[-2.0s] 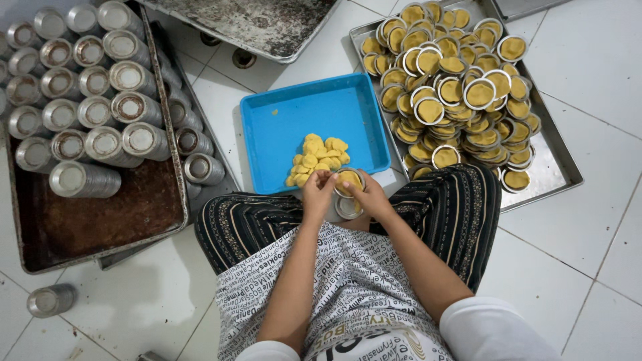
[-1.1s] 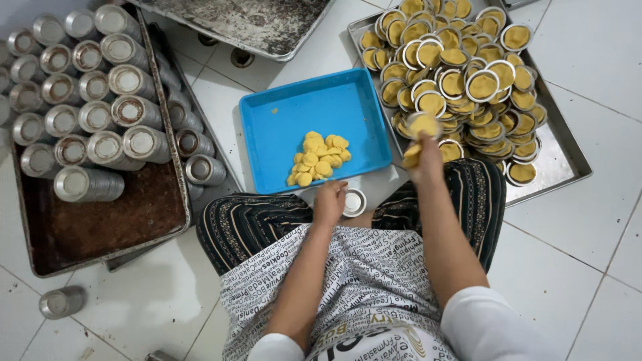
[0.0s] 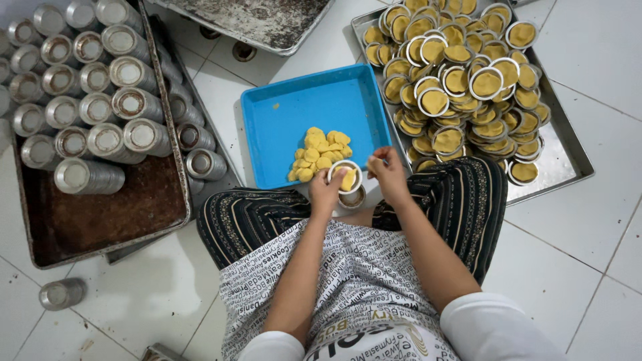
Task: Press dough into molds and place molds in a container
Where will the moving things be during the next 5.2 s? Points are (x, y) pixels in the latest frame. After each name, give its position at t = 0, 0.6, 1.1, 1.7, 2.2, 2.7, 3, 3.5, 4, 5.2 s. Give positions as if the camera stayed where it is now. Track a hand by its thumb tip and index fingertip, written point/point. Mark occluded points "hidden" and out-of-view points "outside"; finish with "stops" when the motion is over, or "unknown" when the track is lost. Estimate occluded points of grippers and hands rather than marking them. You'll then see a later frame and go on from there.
round metal tart mold: (344, 178) (349, 178) (419, 120) (452, 119) stops
round metal tart mold: (351, 198) (351, 198) (351, 198) (350, 195) (352, 194) (349, 175) (350, 183) (349, 177) (448, 100) (451, 102)
handful of yellow dough pieces: (372, 164) (366, 192) (416, 145) (362, 169) (353, 180) (348, 180) (351, 187) (350, 177) (447, 100) (451, 102)
left hand: (345, 171)/(337, 171) (350, 174)/(344, 162) (346, 185)/(348, 180) (340, 187)/(337, 187) (341, 186)/(338, 186) (338, 170)/(333, 175) (350, 174)/(345, 169) (340, 168)/(343, 164) (347, 184)/(350, 176) (343, 187)/(345, 179)
right hand: (372, 158)/(377, 154) (360, 163)/(350, 176) (429, 126)/(422, 130) (358, 175)/(365, 164) (354, 174)/(357, 175) (348, 180)/(352, 171) (353, 172)/(350, 180) (351, 180)/(356, 172) (448, 108)/(453, 97) (342, 163)/(347, 149)

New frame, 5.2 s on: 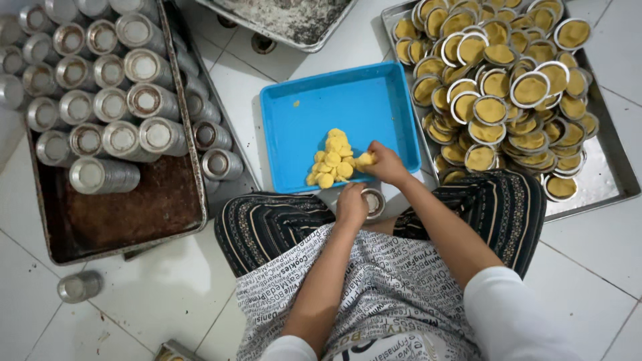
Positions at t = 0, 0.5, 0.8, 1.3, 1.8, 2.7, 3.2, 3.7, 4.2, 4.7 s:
round metal tart mold: (370, 204) (370, 204) (370, 201) (367, 189) (373, 193) (457, 154) stops
round metal tart mold: hidden hidden hidden (371, 214) (371, 214) (373, 203) (368, 183) (366, 186) (371, 182) (378, 190)
handful of yellow dough pieces: (365, 159) (397, 167) (396, 177) (383, 194) (387, 210) (413, 168) (379, 184) (388, 199) hidden hidden
left hand: (363, 194)/(365, 186) (360, 193)/(358, 189) (362, 192)/(358, 192) (370, 184)/(363, 180) (371, 182)/(367, 169) (366, 195)/(359, 194) (370, 183)/(354, 176) (368, 182)/(361, 175) (370, 177)/(363, 164) (377, 184)/(375, 172)
right hand: (363, 169)/(369, 153) (402, 161)/(405, 156) (395, 169)/(403, 164) (365, 191)/(374, 187) (370, 189)/(370, 187) (412, 168)/(414, 155) (370, 193)/(372, 175) (382, 179)/(377, 177) (373, 189)/(374, 179) (381, 175)/(380, 177)

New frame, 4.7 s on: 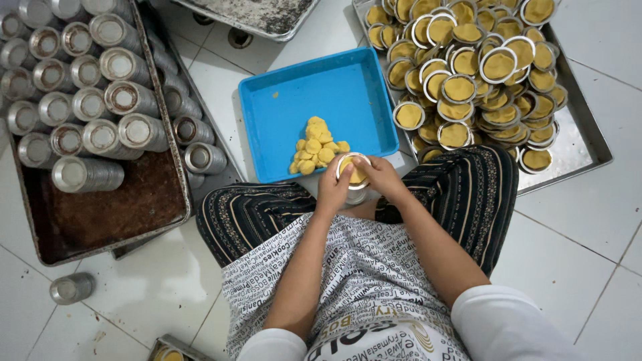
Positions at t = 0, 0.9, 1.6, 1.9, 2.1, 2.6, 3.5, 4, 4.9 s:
round metal tart mold: (353, 170) (453, 89) (453, 89) (453, 89) (453, 89) (453, 89) hidden hidden hidden
round metal tart mold: (354, 195) (354, 195) (351, 172) (345, 167) (352, 171) (350, 172) (446, 88) stops
round metal tart mold: hidden hidden (353, 193) (353, 193) (353, 193) (353, 193) (353, 193) (352, 187) (354, 170)
handful of yellow dough pieces: hidden (427, 113) (356, 173) (374, 159) (375, 180) (397, 154) (438, 108) (397, 124) hidden
left hand: (352, 164)/(349, 153) (343, 182)/(342, 177) (349, 166)/(341, 165) (340, 166)/(339, 163) (351, 168)/(348, 162) (347, 165)/(345, 156) (350, 181)/(350, 174) (344, 180)/(340, 180) (357, 167)/(351, 157)
right hand: (356, 157)/(357, 160) (428, 102)/(432, 102) (356, 175)/(351, 161) (374, 159)/(379, 146) (364, 155)/(362, 160) (345, 176)/(350, 173) (442, 97)/(434, 95) (402, 130)/(402, 119) (362, 157)/(356, 171)

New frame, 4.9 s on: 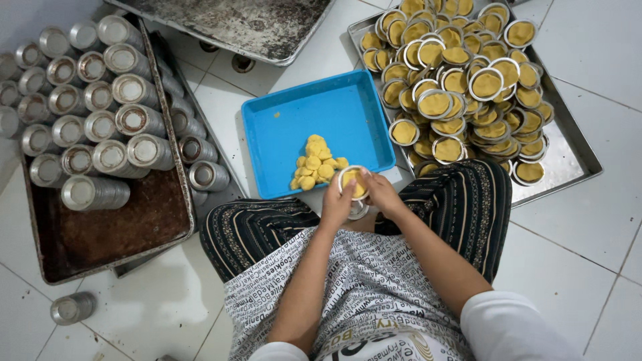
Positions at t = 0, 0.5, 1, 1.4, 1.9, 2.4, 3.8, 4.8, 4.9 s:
round metal tart mold: (354, 183) (408, 125) (445, 101) (454, 89) stops
round metal tart mold: (356, 208) (356, 208) (356, 208) (356, 208) (356, 208) (356, 208) (342, 178) (346, 185) (349, 188)
handful of yellow dough pieces: hidden hidden hidden hidden (334, 167) (324, 172) (363, 175) (368, 200) (371, 198)
left hand: (357, 180)/(350, 171) (341, 176)/(341, 172) (349, 187)/(349, 182) (347, 194)/(341, 188) (344, 193)/(340, 188) (339, 198)/(335, 193) (342, 178)/(338, 177) (341, 177)/(341, 166) (344, 178)/(346, 170)
right hand: (361, 171)/(356, 184) (412, 135)/(424, 112) (412, 132)/(404, 108) (408, 127)/(401, 110) (347, 157)/(343, 146) (317, 175)/(329, 164) (344, 185)/(359, 164) (355, 166)/(348, 180) (351, 170)/(352, 185)

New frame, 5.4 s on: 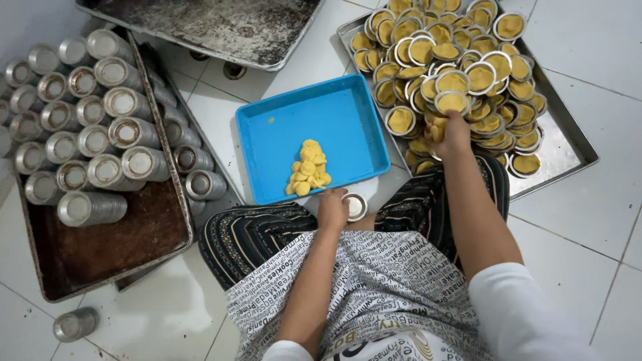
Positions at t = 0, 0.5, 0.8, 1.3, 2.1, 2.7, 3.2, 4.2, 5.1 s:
round metal tart mold: (451, 103) (461, 129) stops
round metal tart mold: (352, 207) (352, 199) (348, 184) (352, 185) (446, 84) (447, 83) (447, 83) hidden hidden
round metal tart mold: hidden hidden (354, 207) (354, 207) (354, 207) (350, 194) (350, 182) (447, 79) (448, 81)
handful of yellow dough pieces: (437, 128) (381, 157) (349, 181) hidden hidden (373, 163) (350, 182) hidden hidden
left hand: (347, 199)/(346, 191) (341, 195)/(336, 196) (349, 182)/(336, 179) (356, 179)/(351, 173) (348, 202)/(349, 192) (346, 187)/(341, 192) (346, 177)/(344, 174) (351, 193)/(347, 187) (341, 191)/(340, 190)
right hand: (447, 111)/(439, 117) (379, 160)/(376, 151) (350, 188)/(350, 176) (352, 178)/(354, 182) (445, 103)/(447, 86) (374, 175)/(375, 161) (345, 181)/(346, 175) (441, 94)/(452, 76) (303, 161)/(304, 150)

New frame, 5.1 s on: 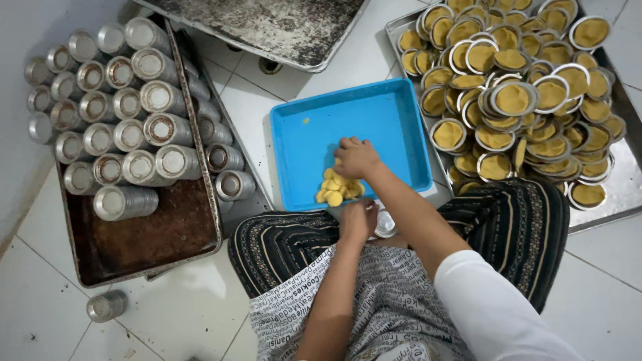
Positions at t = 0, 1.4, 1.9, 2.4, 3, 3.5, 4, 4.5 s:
round metal tart mold: (383, 222) (385, 217) (379, 201) (377, 206) (389, 214) (432, 153) (518, 136) (518, 136)
round metal tart mold: hidden hidden (387, 226) (387, 226) (387, 226) (387, 226) (387, 226) (375, 195)
handful of yellow dough pieces: (343, 162) (412, 187) (390, 204) (394, 232) (398, 235) (437, 193) (459, 152) (401, 193)
left hand: (376, 206)/(374, 204) (376, 210)/(372, 207) (384, 206)/(370, 200) (367, 196)/(368, 198) (397, 217)/(390, 202) (388, 201)/(385, 196) (370, 213)/(371, 207) (364, 194)/(357, 196)
right hand: (336, 169)/(337, 156) (413, 171)/(417, 169) (379, 207)/(387, 188) (379, 209)/(381, 212) (387, 200)/(384, 204) (441, 165)/(428, 167) (466, 155)/(463, 142) (400, 195)/(407, 177)

